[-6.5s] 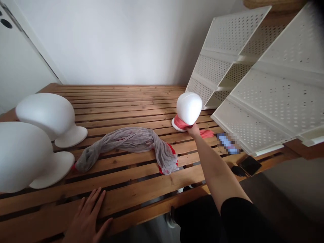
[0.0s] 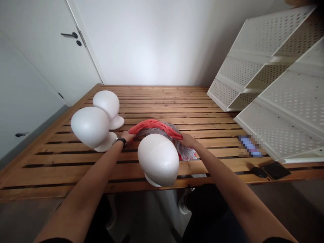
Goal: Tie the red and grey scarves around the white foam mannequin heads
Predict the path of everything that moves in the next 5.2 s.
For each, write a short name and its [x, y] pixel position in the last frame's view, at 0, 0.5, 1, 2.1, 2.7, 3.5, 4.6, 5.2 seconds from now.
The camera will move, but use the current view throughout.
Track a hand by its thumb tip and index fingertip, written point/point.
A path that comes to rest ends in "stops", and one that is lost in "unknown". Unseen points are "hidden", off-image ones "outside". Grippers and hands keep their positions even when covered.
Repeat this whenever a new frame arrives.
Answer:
white foam mannequin head: [158, 160] [153, 168] [95, 172] hidden [76, 160] stops
right hand: [179, 139]/[180, 137] [162, 183]/[156, 168] [138, 209]/[136, 182] [165, 209]/[164, 186] [176, 199]/[175, 175] [178, 195]/[175, 173] stops

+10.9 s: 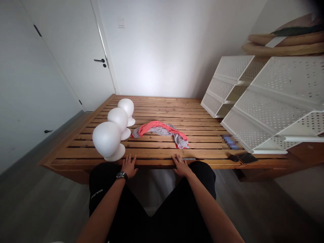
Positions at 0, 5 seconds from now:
red scarf: [160, 125] [171, 106]
right hand: [175, 170]/[173, 157] [173, 106]/[168, 104]

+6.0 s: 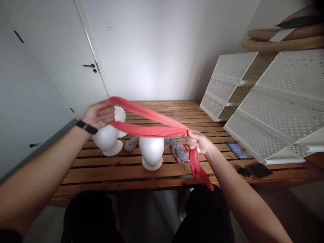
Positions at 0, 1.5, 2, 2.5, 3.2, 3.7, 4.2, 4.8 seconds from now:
white foam mannequin head: [152, 151] [152, 151] [152, 151] [152, 151] [143, 155] [142, 155] [146, 154] [206, 104]
red scarf: [159, 125] [150, 172] [150, 178] [147, 176] [144, 177] [146, 175] [149, 173] [212, 124]
left hand: [111, 103]/[109, 108] [157, 176]/[157, 172] unknown
right hand: [188, 133]/[187, 137] [152, 179]/[154, 173] [161, 175]/[161, 175] [160, 176]/[157, 169] [137, 159]/[145, 135] [135, 157]/[146, 137] [139, 156]/[150, 136] [203, 107]/[213, 94]

